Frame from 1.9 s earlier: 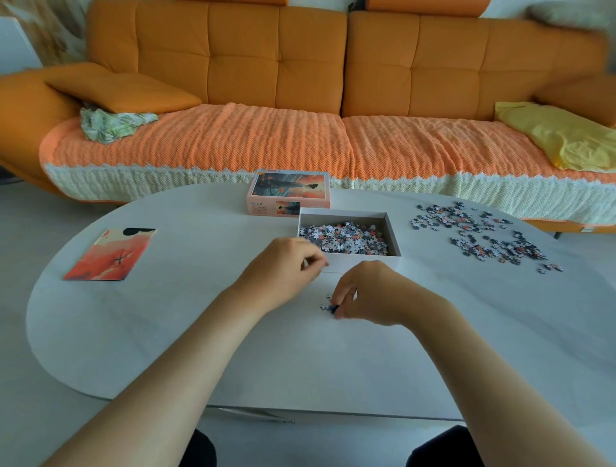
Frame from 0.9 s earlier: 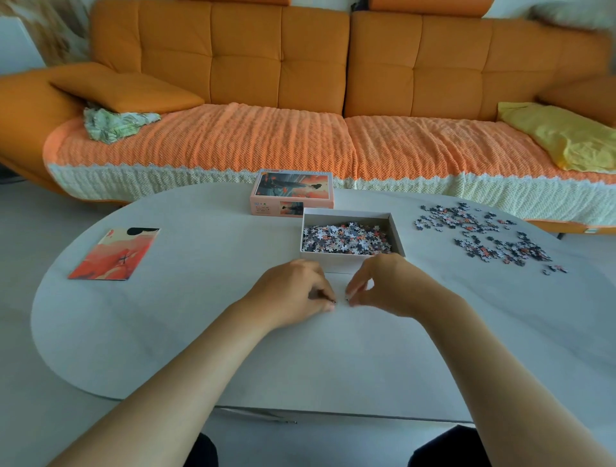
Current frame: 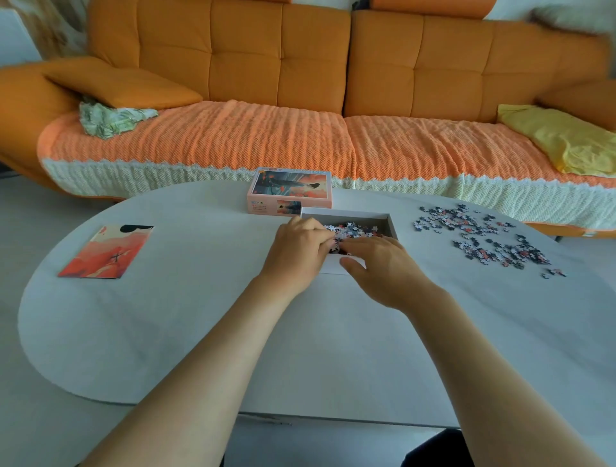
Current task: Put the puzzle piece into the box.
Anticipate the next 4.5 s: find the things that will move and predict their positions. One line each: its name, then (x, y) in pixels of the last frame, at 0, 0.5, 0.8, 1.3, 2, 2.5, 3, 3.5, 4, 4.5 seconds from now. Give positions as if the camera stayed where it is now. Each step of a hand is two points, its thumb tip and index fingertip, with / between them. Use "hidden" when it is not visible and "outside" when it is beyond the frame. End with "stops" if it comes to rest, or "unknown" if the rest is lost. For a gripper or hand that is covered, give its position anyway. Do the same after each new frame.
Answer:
pile of loose puzzle pieces: (484, 238) (484, 238) (484, 238) (475, 237) (463, 242) (469, 255) (453, 312) (436, 328) (436, 328) (444, 335)
left hand: (329, 239)/(330, 239) (350, 250)/(345, 214) (447, 253)/(450, 216) (471, 244)/(440, 209) (469, 212)/(455, 193) (488, 235)/(481, 219) (471, 297)/(467, 263) (461, 268)/(463, 237) (458, 245)/(440, 224) (469, 312)/(456, 277)
right hand: (343, 256)/(338, 245) (372, 247)/(361, 230) (458, 258)/(456, 238) (503, 257)/(524, 234) (484, 219)/(494, 204) (493, 241)/(489, 221) (477, 290)/(468, 264) (479, 267)/(472, 249) (477, 252)/(475, 231) (472, 304)/(458, 280)

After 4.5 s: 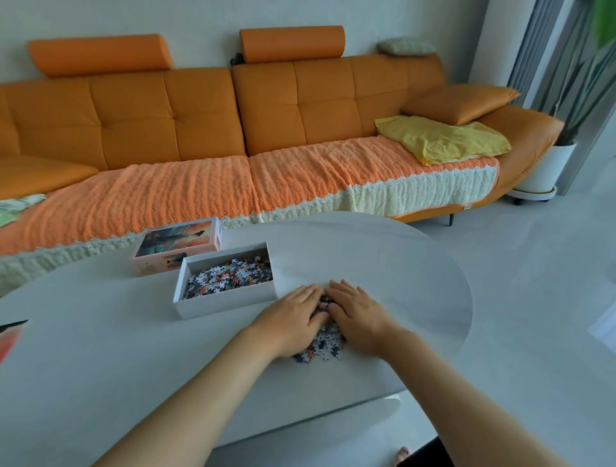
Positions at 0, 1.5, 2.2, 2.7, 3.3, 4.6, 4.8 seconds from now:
pile of loose puzzle pieces: (323, 335) (241, 357) (219, 350) (233, 357) (229, 351) (236, 354) (238, 355)
left hand: (328, 309)/(321, 281) (242, 396)/(229, 312) (219, 365)/(213, 309) (211, 337)/(219, 323) (185, 275)/(189, 275) (212, 344)/(219, 312) (209, 337)/(219, 320)
right hand: (330, 302)/(323, 284) (250, 337)/(248, 316) (222, 329)/(229, 310) (230, 334)/(224, 328) (229, 265)/(221, 262) (218, 340)/(224, 322) (217, 339)/(219, 320)

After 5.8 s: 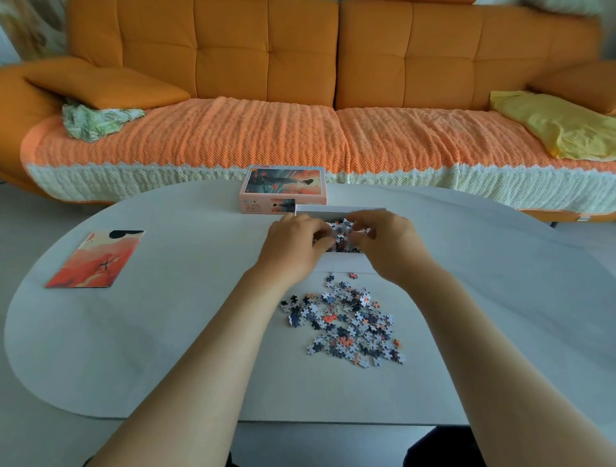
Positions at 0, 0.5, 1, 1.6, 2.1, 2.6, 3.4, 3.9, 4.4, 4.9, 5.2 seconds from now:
pile of loose puzzle pieces: (345, 322) (345, 322) (345, 322) (354, 325) (346, 316) (347, 323) (341, 317) (328, 313) (331, 313) (342, 320) (349, 322)
left hand: (334, 233)/(330, 228) (330, 251)/(336, 230) (328, 285)/(337, 271) (357, 371)/(350, 281) (341, 325)/(340, 278) (327, 297)/(333, 292) (329, 235)/(332, 232) (297, 321)/(292, 285) (314, 325)/(306, 276) (321, 302)/(326, 294) (317, 291)/(322, 287)
right hand: (352, 230)/(342, 219) (348, 249)/(341, 235) (358, 280)/(335, 279) (383, 352)/(368, 293) (348, 324)/(349, 278) (342, 306)/(340, 286) (359, 234)/(347, 223) (327, 335)/(320, 284) (334, 317)/(339, 274) (332, 299)/(327, 291) (336, 295)/(332, 290)

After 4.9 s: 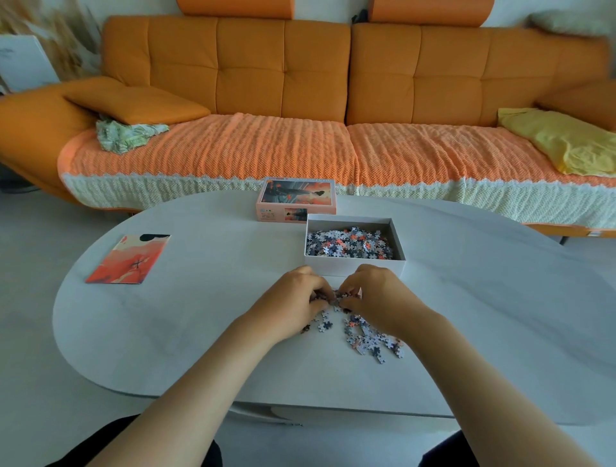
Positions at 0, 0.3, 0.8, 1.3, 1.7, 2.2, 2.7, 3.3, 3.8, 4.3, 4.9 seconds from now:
pile of loose puzzle pieces: (348, 320) (355, 323) (355, 323) (355, 323) (355, 323) (355, 323) (355, 323) (355, 323) (355, 323) (375, 332) (353, 316)
left hand: (329, 302)/(334, 295) (326, 292)/(330, 288) (341, 239)/(343, 230) (346, 249)/(347, 234) (344, 266)/(340, 231) (330, 254)/(314, 212) (323, 256)/(320, 224) (340, 266)/(342, 246) (337, 272)/(341, 269) (397, 366)/(376, 290) (364, 328)/(356, 275)
right hand: (339, 300)/(335, 292) (344, 297)/(339, 292) (362, 234)/(361, 223) (347, 259)/(347, 237) (343, 263)/(349, 235) (327, 249)/(326, 240) (324, 238)/(323, 243) (344, 233)/(347, 251) (362, 266)/(346, 268) (392, 316)/(373, 294) (375, 309)/(373, 285)

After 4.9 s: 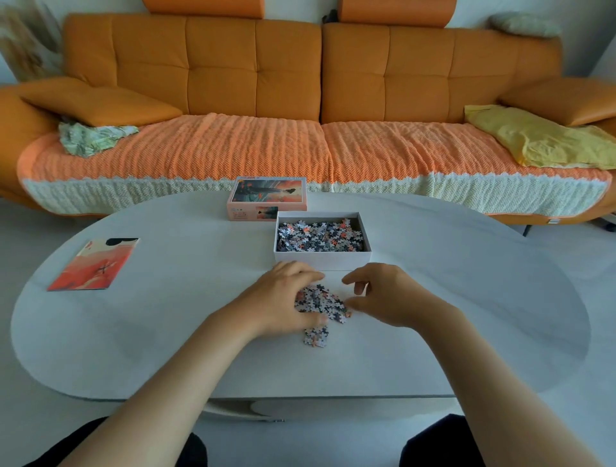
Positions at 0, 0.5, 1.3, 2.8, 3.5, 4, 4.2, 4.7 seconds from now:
pile of loose puzzle pieces: (322, 308) (316, 303) (301, 308) (309, 299) (315, 312) (315, 312) (315, 312) (324, 311)
left hand: (330, 318)/(325, 268) (319, 311)/(319, 277) (301, 280)/(309, 279) (305, 310)/(303, 277) (304, 265)/(304, 265) (310, 232)/(310, 228) (313, 243)/(315, 242) (331, 349)/(323, 277)
right hand: (343, 300)/(341, 278) (319, 311)/(315, 283) (329, 278)/(326, 282) (305, 307)/(302, 279) (315, 261)/(310, 262) (327, 231)/(326, 235) (335, 238)/(325, 241) (341, 289)/(318, 282)

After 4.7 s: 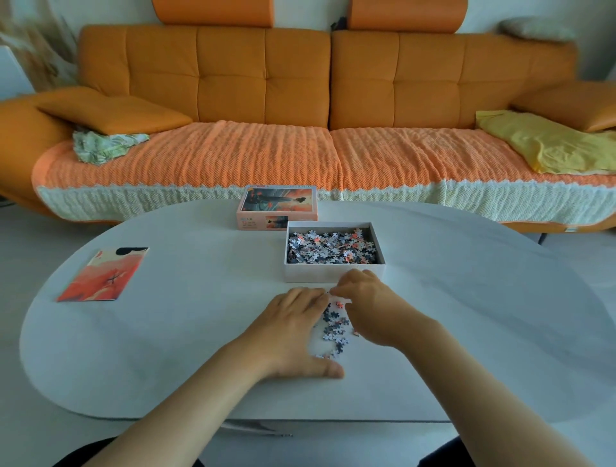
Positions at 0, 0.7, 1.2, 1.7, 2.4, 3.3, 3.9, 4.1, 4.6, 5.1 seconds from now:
pile of loose puzzle pieces: (336, 325) (323, 323) (321, 315) (310, 313) (314, 308) (319, 312) (319, 318) (315, 316) (314, 313) (315, 305)
left hand: (344, 368)/(335, 290) (294, 321)/(306, 305) (332, 329)/(326, 294) (305, 324)/(307, 293) (309, 311)/(309, 297) (309, 247)/(311, 245) (308, 311)/(315, 286) (303, 311)/(312, 291) (314, 317)/(322, 298) (310, 309)/(316, 299)
right hand: (354, 302)/(330, 295) (342, 329)/(337, 302) (322, 332)/(320, 293) (313, 323)/(314, 291) (316, 303)/(311, 304) (332, 257)/(320, 259) (338, 328)/(329, 309) (334, 326)/(330, 312) (320, 323)/(319, 307) (317, 313)/(315, 296)

